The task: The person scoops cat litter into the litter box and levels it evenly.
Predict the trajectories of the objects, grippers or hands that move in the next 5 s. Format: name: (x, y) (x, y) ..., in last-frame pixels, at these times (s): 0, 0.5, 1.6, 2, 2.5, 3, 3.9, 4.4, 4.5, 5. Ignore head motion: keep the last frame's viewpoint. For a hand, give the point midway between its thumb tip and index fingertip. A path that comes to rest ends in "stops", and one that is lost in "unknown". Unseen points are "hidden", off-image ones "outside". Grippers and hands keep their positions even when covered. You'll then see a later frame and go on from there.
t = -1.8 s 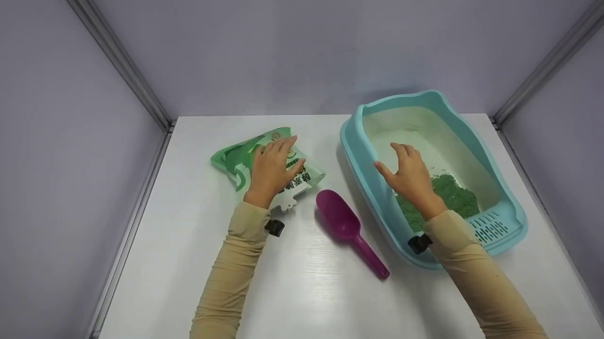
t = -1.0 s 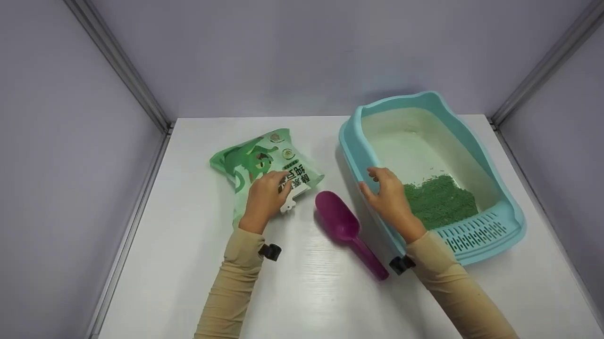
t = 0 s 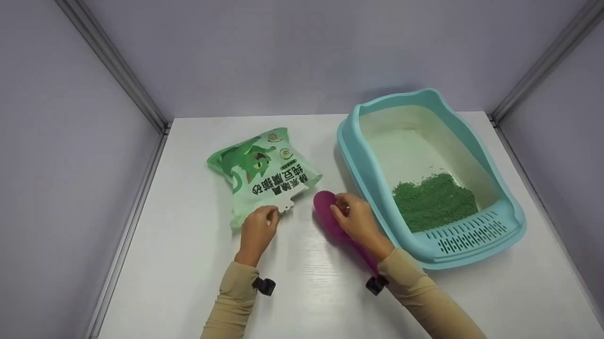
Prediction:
left hand: (278, 209) (274, 223) (245, 225) stops
right hand: (334, 201) (323, 211) (303, 225) (295, 226) (291, 225) (289, 217) (286, 208) stops

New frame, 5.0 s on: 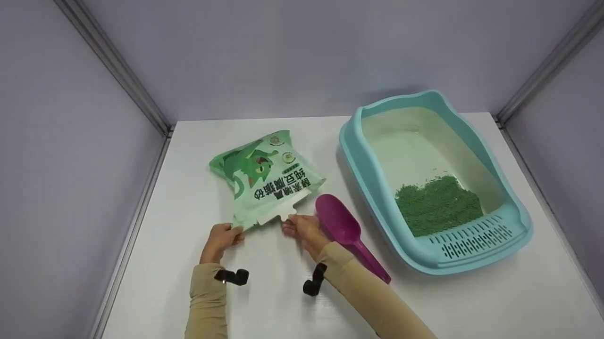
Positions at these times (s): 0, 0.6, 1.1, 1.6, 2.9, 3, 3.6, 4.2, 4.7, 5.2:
white bag clip: (284, 207) (282, 220) (283, 226) (284, 233) (285, 253) (285, 254) (286, 259) stops
right hand: (290, 216) (290, 226) (291, 232) (292, 237) (294, 255) (294, 255) (294, 261) stops

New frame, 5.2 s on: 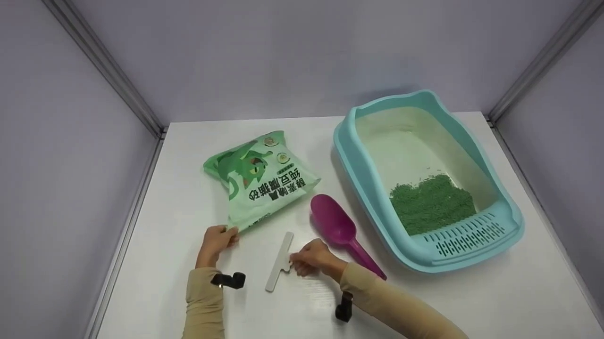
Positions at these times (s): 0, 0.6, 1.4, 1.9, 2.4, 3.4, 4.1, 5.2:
left hand: (239, 230) (234, 223) (241, 211) (253, 207) (264, 208) (267, 212) (269, 211) (261, 195)
right hand: (293, 259) (293, 255) (288, 244) (286, 236) (280, 226) (277, 216) (280, 224) (288, 230)

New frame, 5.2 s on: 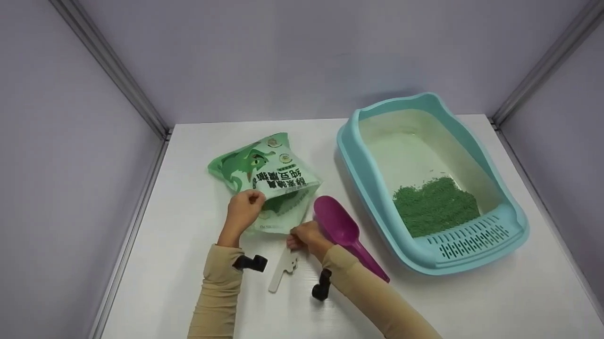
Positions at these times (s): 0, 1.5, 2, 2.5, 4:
right hand: (292, 231) (304, 242) (319, 246) (338, 244) (363, 250)

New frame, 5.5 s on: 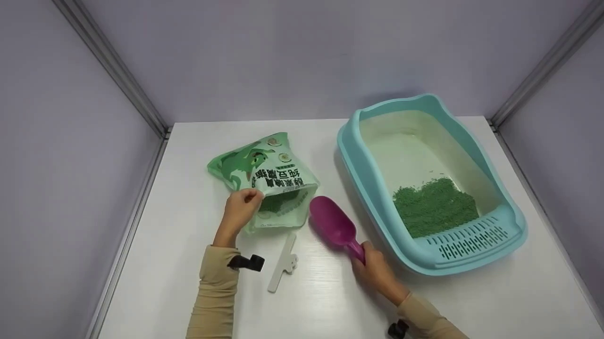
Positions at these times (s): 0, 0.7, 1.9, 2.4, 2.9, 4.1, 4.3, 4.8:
magenta plastic scoop: (342, 233) (332, 231) (314, 226) (310, 227) (304, 223) (288, 212) (289, 212) (297, 217)
right hand: (356, 252) (352, 253) (336, 245) (331, 241) (324, 235) (302, 226) (309, 231) (320, 239)

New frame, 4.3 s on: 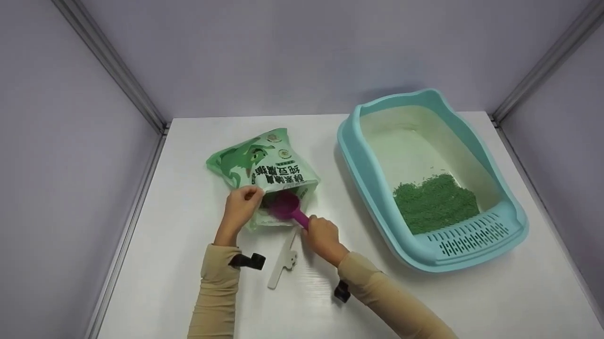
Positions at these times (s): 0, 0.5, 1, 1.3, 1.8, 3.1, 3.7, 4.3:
magenta plastic scoop: (289, 209) (297, 214) (302, 219) (305, 222) (308, 225) (321, 224) (330, 215) (345, 201)
right hand: (309, 227) (320, 235) (331, 242) (334, 247) (342, 250) (357, 249) (367, 241) (381, 231)

